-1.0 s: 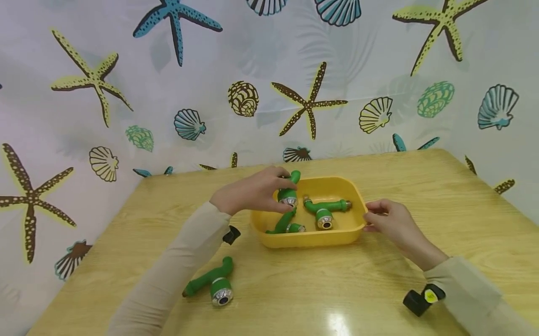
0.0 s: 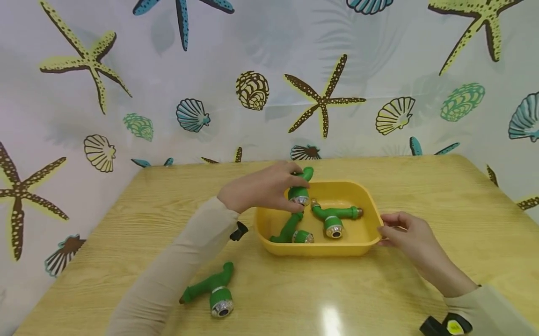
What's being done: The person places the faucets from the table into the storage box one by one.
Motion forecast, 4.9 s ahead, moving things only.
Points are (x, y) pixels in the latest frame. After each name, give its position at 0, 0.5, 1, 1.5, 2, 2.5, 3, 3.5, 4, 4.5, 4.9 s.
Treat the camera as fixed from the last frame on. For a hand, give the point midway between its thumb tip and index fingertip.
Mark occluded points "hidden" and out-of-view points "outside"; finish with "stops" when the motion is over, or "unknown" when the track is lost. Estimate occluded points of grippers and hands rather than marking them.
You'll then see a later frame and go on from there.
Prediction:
green faucet with chrome-capped knob: (298, 187) (288, 182) (287, 181) (291, 180) (296, 181) (296, 178) (303, 179) (312, 186) (316, 193) (318, 201) (319, 202)
left hand: (305, 198) (297, 194) (296, 192) (299, 192) (304, 193) (303, 188) (311, 191) (319, 197) (321, 203) (322, 210) (322, 212)

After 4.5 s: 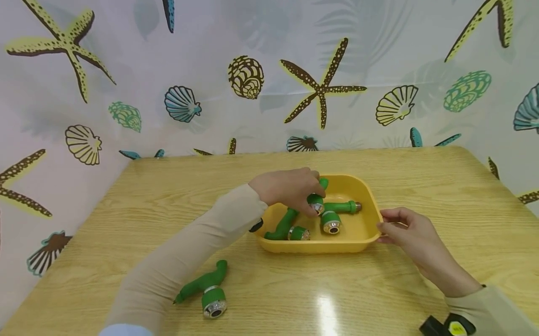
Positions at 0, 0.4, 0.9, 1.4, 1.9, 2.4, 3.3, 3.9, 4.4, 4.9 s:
green faucet with chrome-capped knob: (315, 197) (316, 199) (315, 202) (314, 206) (314, 209) (315, 210) (316, 207) (310, 206) stops
left hand: (319, 206) (320, 208) (320, 211) (318, 215) (316, 219) (315, 221) (326, 213) (338, 201) (330, 193) (300, 183)

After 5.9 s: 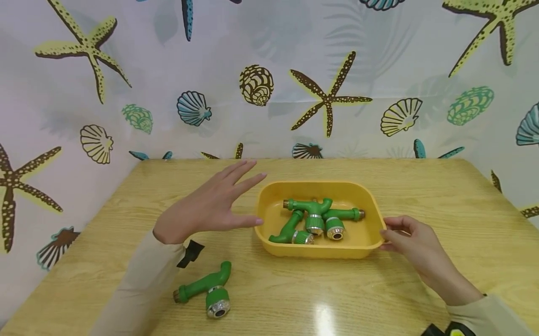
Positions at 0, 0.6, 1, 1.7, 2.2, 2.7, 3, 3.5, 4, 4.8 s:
green faucet with chrome-capped knob: (211, 285) (211, 285) (211, 285) (211, 285) (211, 285) (211, 285) (214, 284) (215, 285) (215, 271) (214, 265)
left hand: (266, 196) (262, 208) (257, 227) (241, 251) (240, 272) (240, 278) (240, 282) (236, 292) (230, 284) (227, 279)

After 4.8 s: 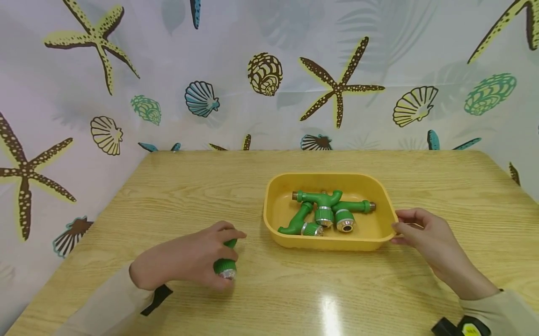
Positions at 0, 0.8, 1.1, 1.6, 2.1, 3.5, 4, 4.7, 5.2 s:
green faucet with chrome-capped knob: (223, 257) (223, 245) (223, 242) (219, 237) (221, 232) (224, 226) (231, 218) (249, 209) (259, 206)
left hand: (237, 270) (236, 257) (236, 254) (233, 250) (234, 245) (237, 239) (243, 231) (260, 222) (268, 219)

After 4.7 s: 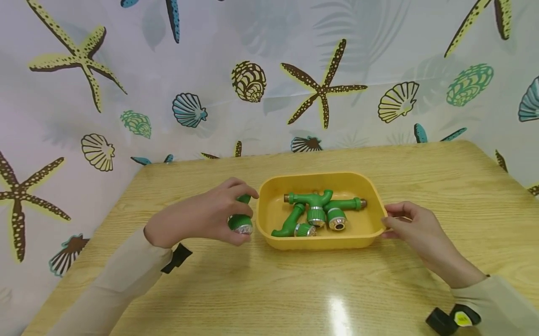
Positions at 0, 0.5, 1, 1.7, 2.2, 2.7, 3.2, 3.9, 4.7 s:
green faucet with chrome-capped knob: (238, 214) (248, 210) (261, 207) (274, 199) (287, 192) (295, 188) (309, 187) (311, 197) (306, 208)
left hand: (250, 226) (259, 223) (269, 221) (285, 216) (294, 210) (301, 207) (312, 206) (313, 214) (308, 226)

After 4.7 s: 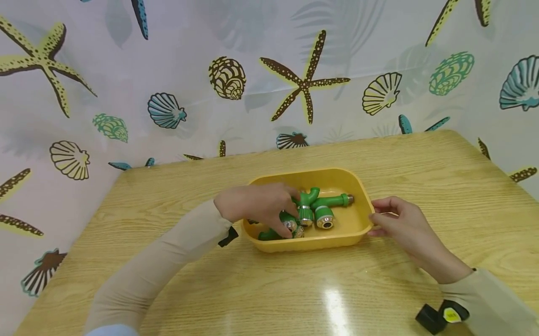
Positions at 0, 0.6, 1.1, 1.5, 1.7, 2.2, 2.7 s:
green faucet with chrome-capped knob: (286, 213) (286, 213) (282, 214) (274, 211) stops
yellow plastic storage box: (308, 210) (308, 209) (308, 209) (308, 210) (308, 210) (313, 205) (318, 191)
left hand: (294, 226) (296, 224) (295, 223) (305, 207) (297, 202) (269, 194) (242, 194)
right hand: (365, 207) (365, 207) (366, 207) (365, 207) (365, 207) (367, 200) (368, 187)

